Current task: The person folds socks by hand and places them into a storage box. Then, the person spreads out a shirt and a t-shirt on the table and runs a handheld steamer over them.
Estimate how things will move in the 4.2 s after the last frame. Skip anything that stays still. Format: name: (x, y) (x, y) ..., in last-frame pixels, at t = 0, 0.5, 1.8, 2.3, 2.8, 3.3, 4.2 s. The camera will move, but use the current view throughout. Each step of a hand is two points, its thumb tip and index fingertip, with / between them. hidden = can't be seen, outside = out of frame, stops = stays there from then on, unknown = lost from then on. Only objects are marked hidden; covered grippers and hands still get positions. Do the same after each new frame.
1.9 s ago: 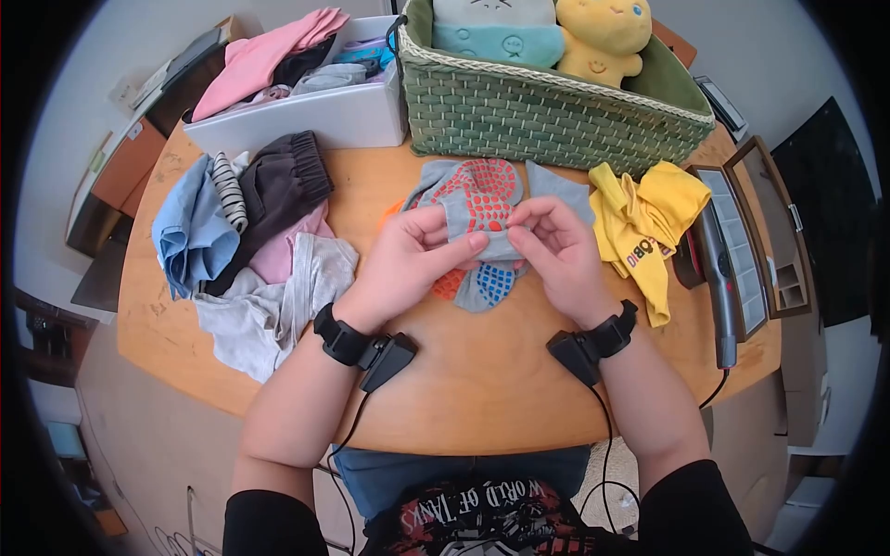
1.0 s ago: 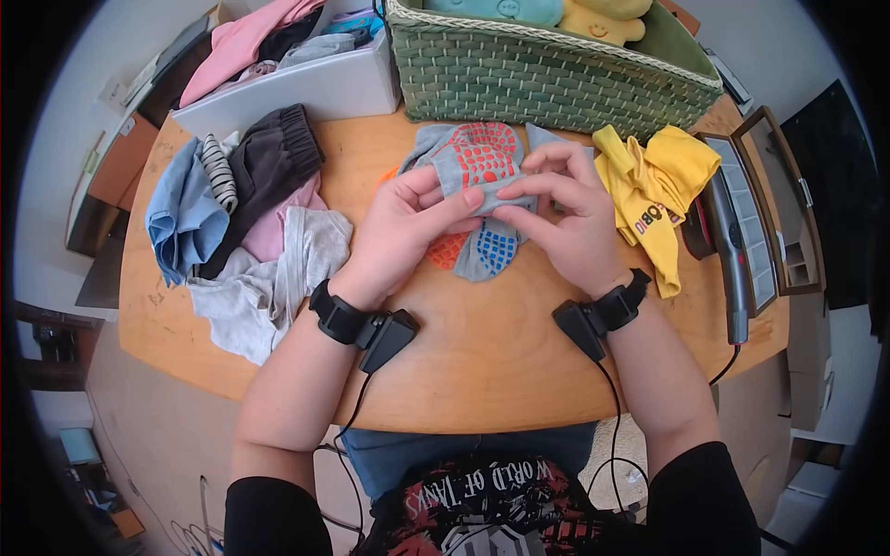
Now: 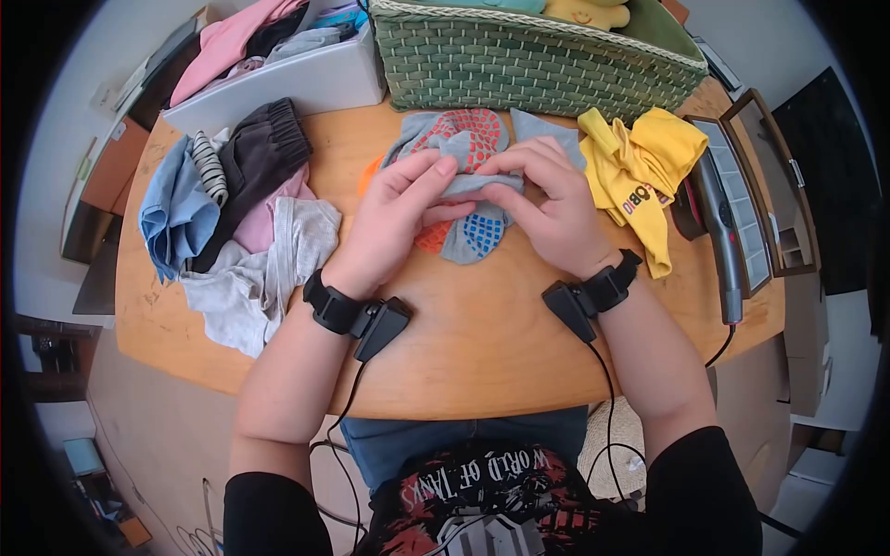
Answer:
grey sock with red grip dots: (473, 170) (478, 161) (478, 157) (474, 161) (474, 163) (464, 200) (451, 234)
left hand: (442, 162)/(465, 163) (473, 191)/(473, 156) (460, 180)/(455, 165) (456, 179)/(444, 174) (470, 184)/(472, 155) (442, 176)/(445, 156) (441, 222)/(455, 221)
right hand: (491, 194)/(491, 176) (502, 184)/(500, 169) (507, 178)/(500, 155) (504, 173)/(493, 157) (502, 178)/(497, 158) (489, 196)/(486, 180) (471, 234)/(468, 213)

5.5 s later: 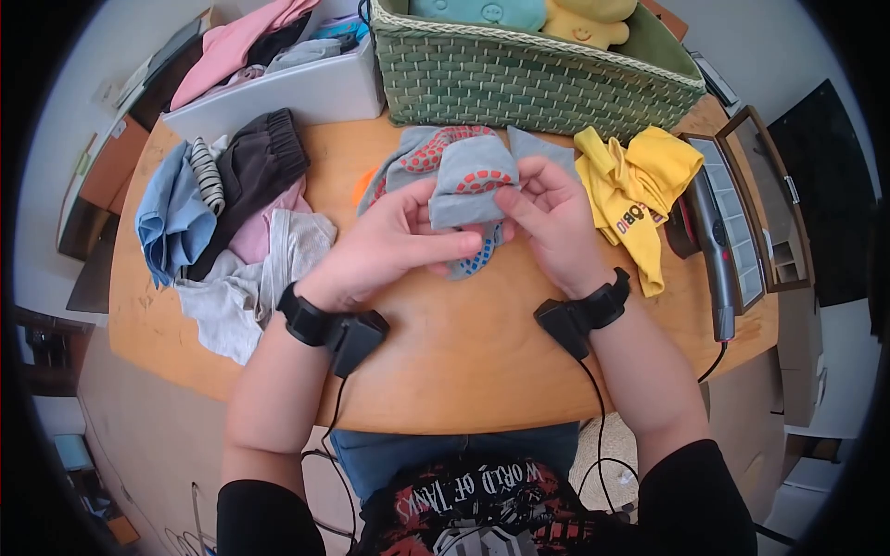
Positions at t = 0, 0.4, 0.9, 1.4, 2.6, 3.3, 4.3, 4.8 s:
grey sock with red grip dots: (474, 182) (469, 173) (459, 181) (461, 180) (461, 192) (476, 193) (496, 204) (493, 190)
left hand: (478, 233)/(480, 208) (467, 197)/(473, 178) (455, 194)/(463, 181) (462, 198)/(463, 159) (462, 215)/(464, 167) (465, 201)/(474, 187) (469, 202)/(467, 204) (470, 196)/(471, 203)
right hand: (503, 191)/(501, 173) (500, 194)/(507, 170) (476, 224)/(484, 188) (482, 217)/(488, 192) (473, 228)/(466, 189) (504, 188)/(502, 164) (511, 196)/(483, 180) (517, 188)/(495, 161)

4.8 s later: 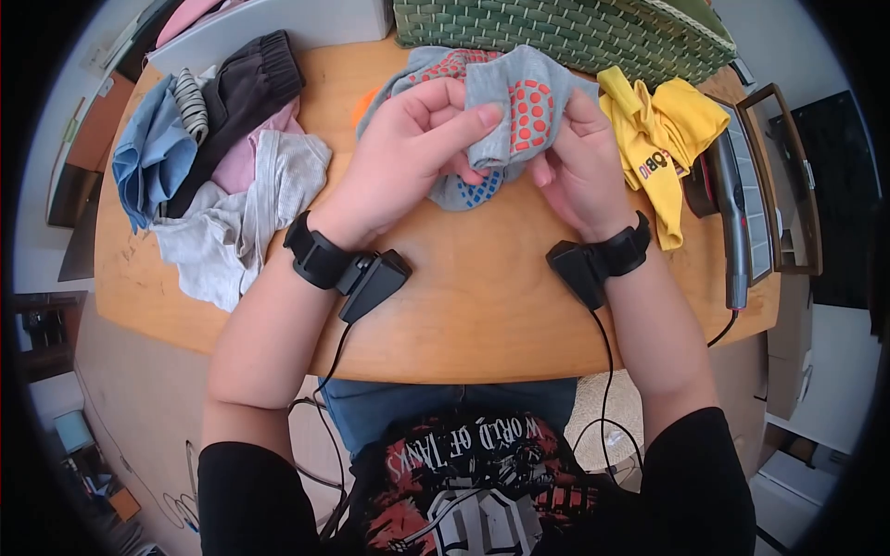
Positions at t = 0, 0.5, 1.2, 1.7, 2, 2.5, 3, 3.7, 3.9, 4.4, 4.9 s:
grey sock with red grip dots: (517, 107) (499, 107) (508, 108) (501, 116) (495, 125) (491, 134) (483, 149) (502, 137) (500, 139) (495, 148) (503, 169)
left hand: (493, 108)/(492, 119) (473, 91)/(479, 107) (488, 112)/(476, 102) (488, 140)/(483, 123) (486, 149)/(481, 128) (471, 89)/(467, 100) (483, 117)/(460, 123) (485, 163)/(475, 111) (482, 140)/(484, 117) (490, 128)/(484, 131) (497, 157)/(495, 144)
right hand: (544, 109)/(521, 78) (492, 151)/(506, 59) (491, 150)/(512, 63) (487, 166)/(504, 68) (479, 176)/(496, 73) (480, 184)/(493, 83) (473, 199)/(479, 98) (489, 182)/(496, 91) (485, 183)/(492, 99) (477, 195)/(489, 102) (471, 205)/(487, 102)

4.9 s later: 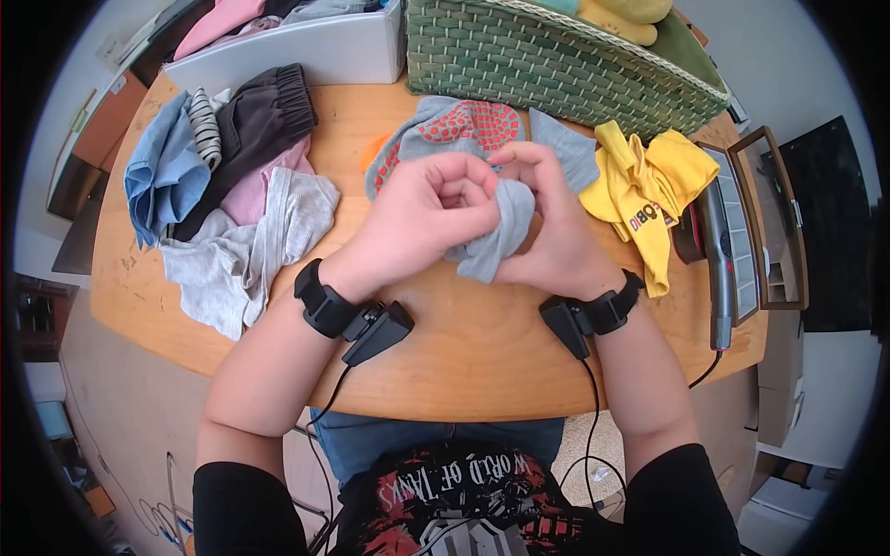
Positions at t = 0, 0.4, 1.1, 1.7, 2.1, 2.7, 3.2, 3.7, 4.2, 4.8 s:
grey sock with red grip dots: (503, 227) (483, 196) (498, 164) (506, 174) (515, 170) (492, 175) (489, 185) (470, 186) (464, 185) (461, 183)
left hand: (499, 216)/(497, 203) (471, 171)/(480, 146) (476, 163)/(481, 143) (477, 167)/(472, 170) (476, 171)/(468, 156) (465, 159)/(468, 159) (481, 184)/(487, 166) (486, 194)/(486, 179) (482, 196)/(481, 177) (490, 197)/(479, 179)
right hand: (471, 259)/(492, 163) (486, 234)/(511, 198) (506, 188)/(507, 138) (516, 173)/(509, 153) (528, 164)/(520, 147) (519, 174)/(510, 154) (522, 173)/(507, 155) (511, 185)/(504, 161) (503, 197)/(496, 164) (509, 187)/(506, 169)

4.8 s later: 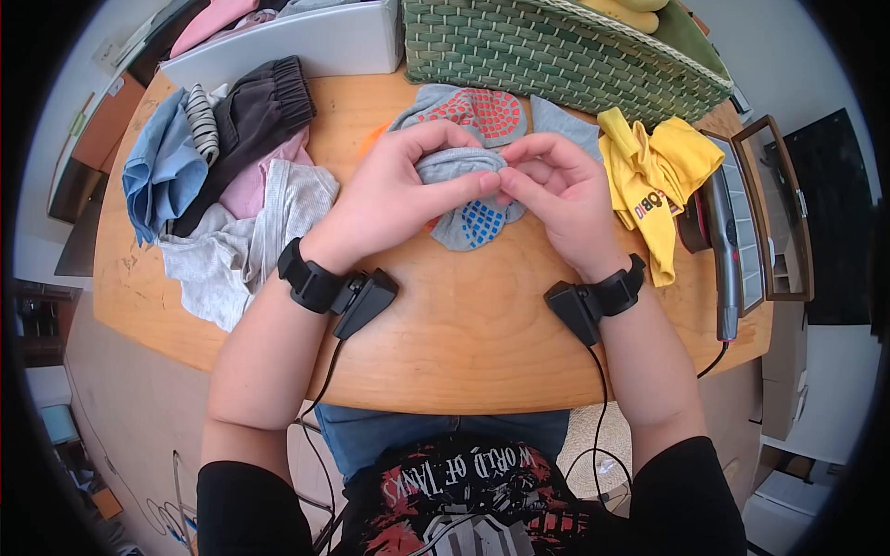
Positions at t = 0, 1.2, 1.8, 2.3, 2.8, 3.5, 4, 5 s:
grey sock with red grip dots: (462, 170) (462, 175) (463, 173) (466, 174) (467, 174) (486, 166) (494, 168) (502, 156)
left hand: (491, 184)/(481, 166) (485, 186)/(474, 172) (485, 185)/(470, 171) (484, 186)/(472, 172) (494, 190)/(487, 164) (479, 169)/(480, 150) (484, 170)/(489, 144) (486, 177)/(489, 135)
right hand: (511, 173)/(507, 155) (505, 175)/(514, 162) (513, 173)/(504, 149) (517, 170)/(507, 141) (508, 180)/(505, 155) (521, 161)/(517, 135) (522, 161)/(516, 136) (516, 176)/(521, 145)

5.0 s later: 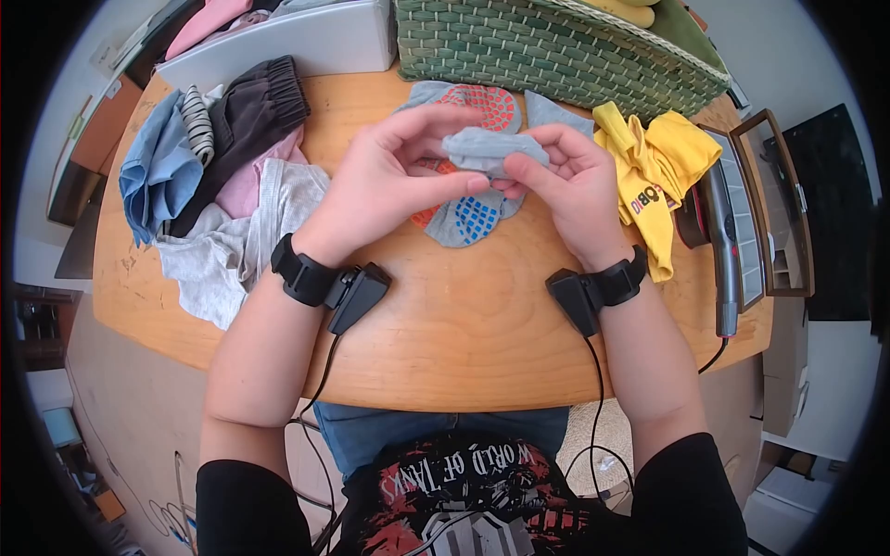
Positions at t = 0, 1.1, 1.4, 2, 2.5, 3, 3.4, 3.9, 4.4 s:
grey sock with red grip dots: (494, 152) (489, 159) (496, 165) (511, 169) (511, 177) (512, 177) (510, 182) (512, 182) (492, 154)
left hand: (478, 172)/(480, 131) (468, 168)/(476, 140) (472, 165)/(479, 139) (469, 166)/(462, 172) (468, 173)/(469, 177) (470, 166)/(467, 172) (468, 170)/(466, 176) (465, 173)/(465, 176) (453, 145)/(455, 144)
right hand: (508, 171)/(514, 140) (508, 167)/(502, 142) (498, 166)/(494, 143) (494, 175)/(492, 152) (492, 181)/(492, 158) (492, 180)/(493, 160) (489, 187)/(491, 168) (491, 185)/(492, 167) (509, 156)/(503, 133)

